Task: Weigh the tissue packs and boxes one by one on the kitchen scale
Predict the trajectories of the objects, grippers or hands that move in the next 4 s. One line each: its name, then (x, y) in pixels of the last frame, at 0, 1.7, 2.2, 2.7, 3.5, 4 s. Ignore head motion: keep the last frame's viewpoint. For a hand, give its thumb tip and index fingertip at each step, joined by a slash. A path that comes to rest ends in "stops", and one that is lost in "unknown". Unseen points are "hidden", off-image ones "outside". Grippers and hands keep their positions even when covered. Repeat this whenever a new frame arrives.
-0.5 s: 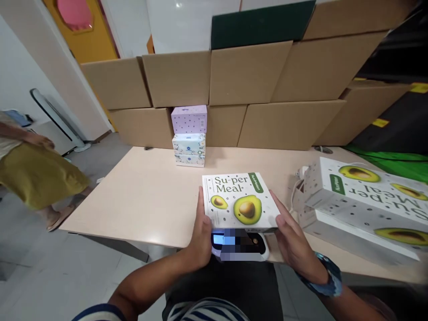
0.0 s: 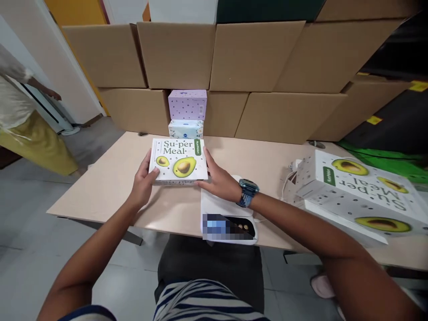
white Super Meal avocado box: (361, 193) (361, 193) (411, 161) (243, 181) (240, 184) (238, 180)
left hand: (157, 167)/(150, 149) (293, 157)/(278, 147) (377, 133)/(375, 130) (204, 188)/(207, 161) (220, 214)/(207, 167) (185, 189)/(196, 165)
right hand: (191, 184)/(198, 144) outside outside (275, 212)/(279, 171) (253, 210)/(273, 179) (312, 194)/(283, 157)

